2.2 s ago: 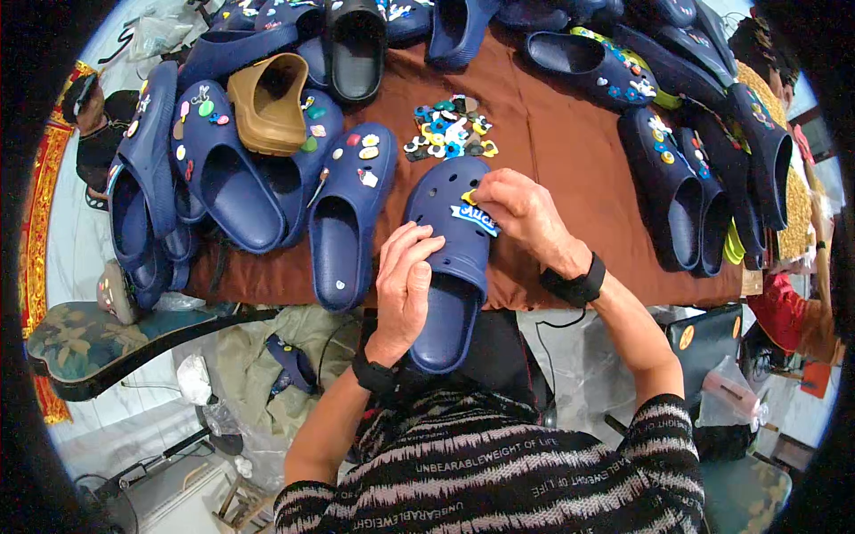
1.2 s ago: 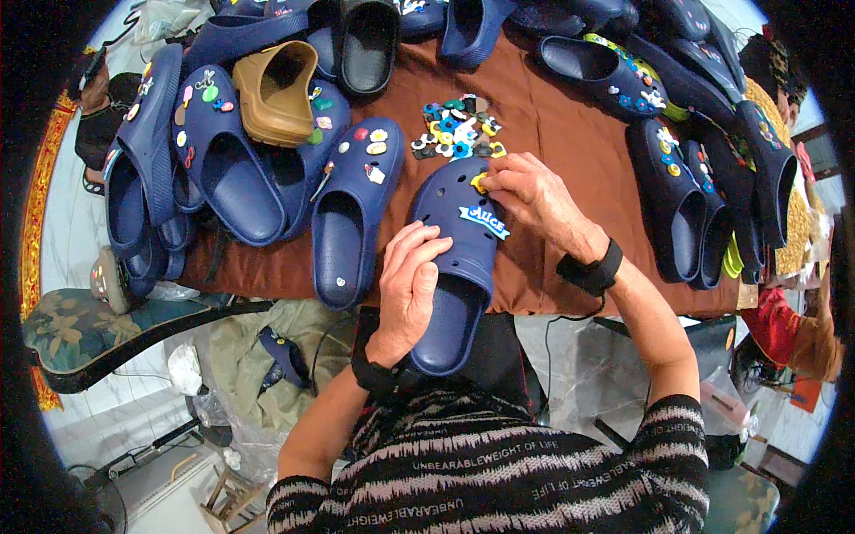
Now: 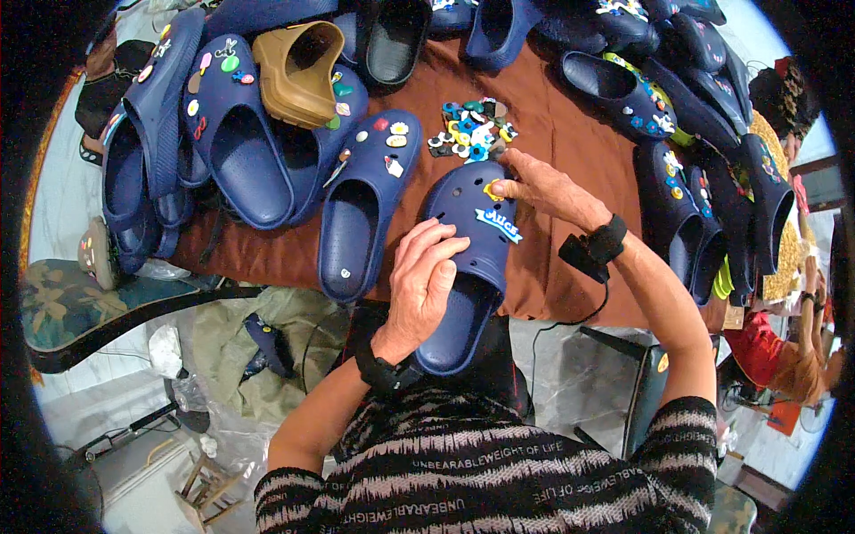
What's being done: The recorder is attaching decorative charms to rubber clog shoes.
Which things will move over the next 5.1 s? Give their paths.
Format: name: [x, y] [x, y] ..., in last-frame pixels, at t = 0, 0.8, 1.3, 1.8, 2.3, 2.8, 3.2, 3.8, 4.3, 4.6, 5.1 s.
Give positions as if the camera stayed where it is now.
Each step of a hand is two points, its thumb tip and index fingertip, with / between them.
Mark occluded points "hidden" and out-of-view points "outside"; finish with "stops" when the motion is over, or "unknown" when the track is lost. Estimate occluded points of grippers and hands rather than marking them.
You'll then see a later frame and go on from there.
yellow and white charm: hidden [515, 158] [528, 153] [508, 152] [446, 188] [439, 213] [450, 161] [444, 175] [441, 214] [444, 217] [448, 216]
left hand: [452, 261]/[461, 243] [453, 262]/[462, 244] [451, 262]/[461, 244] [452, 262]/[462, 244] [456, 263]/[446, 239] [465, 265]/[450, 247] stops
right hand: [490, 191]/[499, 165] [512, 165]/[515, 150] [531, 147]/[523, 156] [514, 149]/[508, 153] [456, 184]/[462, 183] [446, 215]/[458, 205] [456, 164]/[480, 167] [454, 169]/[466, 174] [450, 215]/[476, 206] [458, 221]/[483, 208] [468, 208]/[475, 186]

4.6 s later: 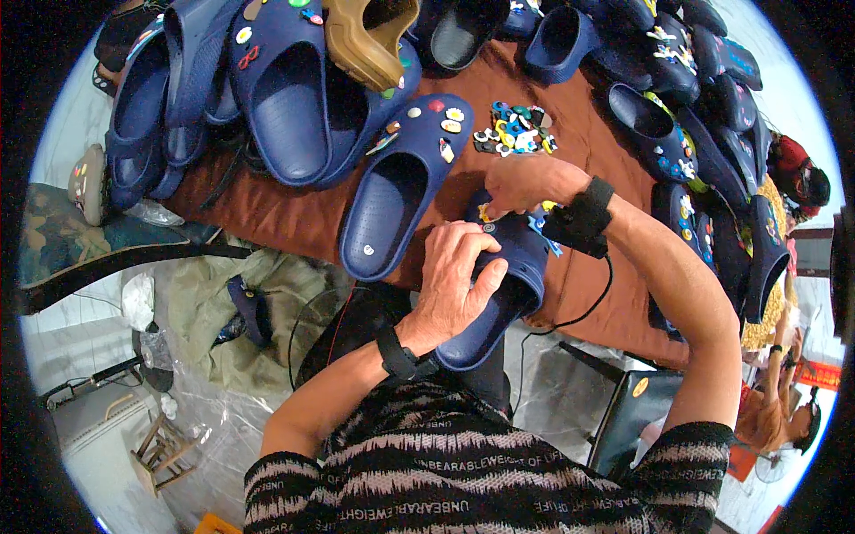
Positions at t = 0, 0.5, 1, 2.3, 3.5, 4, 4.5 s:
brown half-round charm: hidden hidden hidden [548, 123] [543, 162] [511, 193] [508, 194]
left hand: [506, 265]/[493, 245] [506, 262]/[493, 245] [500, 270]/[492, 252] [456, 272]/[482, 234] unknown
right hand: [490, 218]/[514, 211] [499, 207]/[508, 188] [511, 193]/[525, 183] [545, 127]/[545, 120] [544, 154]/[542, 160] [508, 186]/[516, 188] [506, 190]/[514, 178]

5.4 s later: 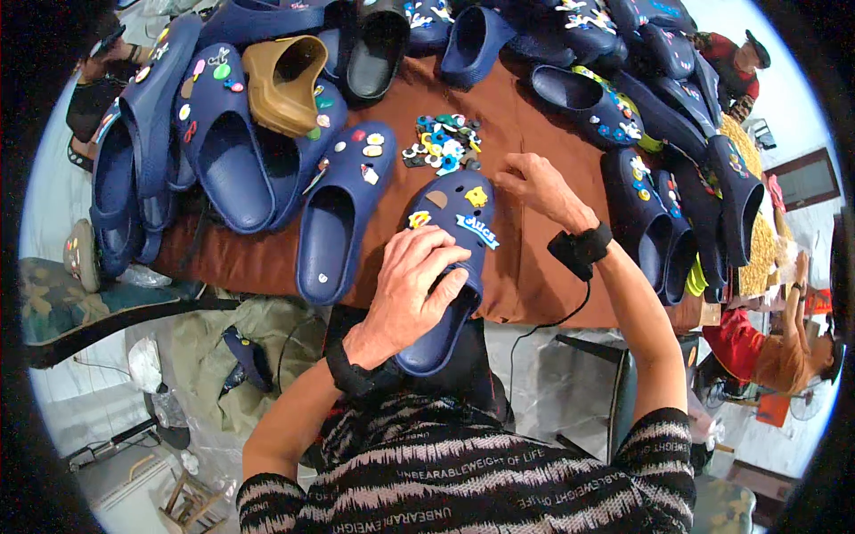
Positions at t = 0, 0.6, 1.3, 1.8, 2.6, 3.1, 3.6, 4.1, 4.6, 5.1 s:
white and orange charm: hidden hidden [472, 144] [475, 148] [513, 189] [484, 214] [500, 253] [473, 274] [334, 259] [345, 263]
right hand: [498, 178]/[508, 177] [475, 163]/[480, 157] [473, 148]/[474, 148] [479, 143]/[475, 154] [514, 187]/[510, 186] [498, 200]/[483, 193] [499, 253]/[494, 228] [485, 270]/[486, 266] [495, 243]/[496, 239] [470, 261]/[471, 244]

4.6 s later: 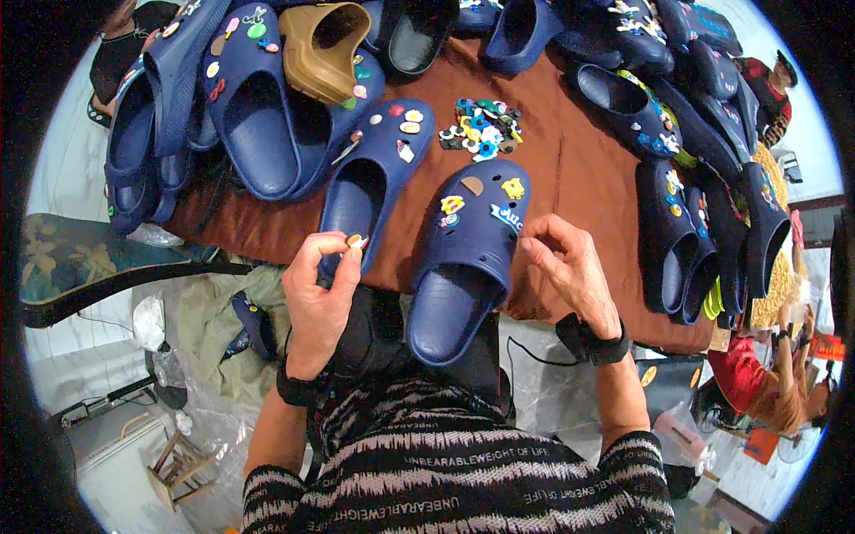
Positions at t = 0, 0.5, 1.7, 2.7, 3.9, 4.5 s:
white and orange charm: [357, 242] [367, 247] [215, 229] hidden hidden hidden
small purple charm: hidden hidden hidden hidden [516, 140] [513, 168]
left hand: [352, 251]/[346, 248] [363, 257]/[359, 256] [215, 230]/[222, 229] [194, 236]/[204, 235] [443, 264]/[465, 225] [454, 264]/[469, 234]
right hand: [525, 244]/[526, 239] [498, 260]/[501, 242] [603, 251]/[594, 259] [557, 200]/[553, 214] [516, 147]/[521, 146] [515, 160]/[512, 157]

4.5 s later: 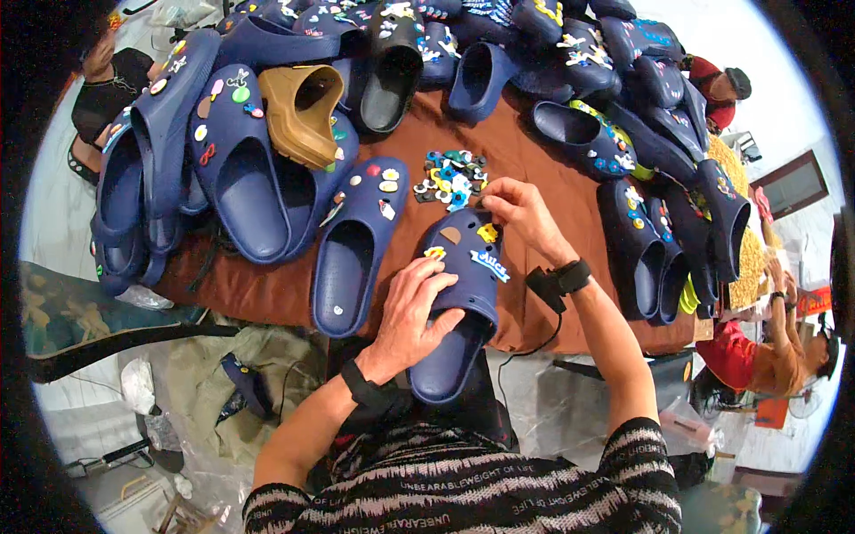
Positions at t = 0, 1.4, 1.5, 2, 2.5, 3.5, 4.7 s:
small purple charm: [482, 214] [466, 232] [465, 231] [465, 226] stops
small pinkish charm: hidden hidden hidden hidden hidden [468, 171] [471, 218]
left hand: [440, 307]/[450, 279] [457, 297]/[451, 278] stops
right hand: [482, 204]/[479, 201] [479, 244]/[473, 230] [478, 245]/[471, 231] [475, 230]/[471, 221] [482, 180]/[488, 183] [472, 175]/[474, 177] [472, 224]/[476, 207]

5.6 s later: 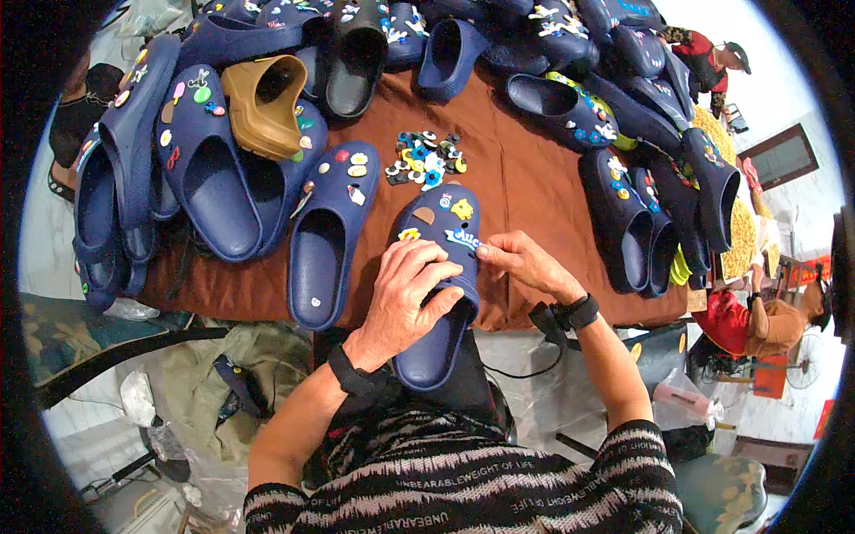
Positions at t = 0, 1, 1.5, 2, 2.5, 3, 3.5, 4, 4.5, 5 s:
round yellow charm: hidden hidden [461, 164] [466, 157] [466, 162] [494, 205] [475, 255] stops
right hand: [478, 251]/[480, 269] [466, 244]/[479, 265] [456, 176]/[469, 170] [462, 164]/[467, 164] [464, 163]/[468, 174] [498, 205]/[497, 219] [482, 254]/[486, 272] [477, 256]/[495, 269] [477, 257]/[494, 258] [473, 248]/[481, 273]

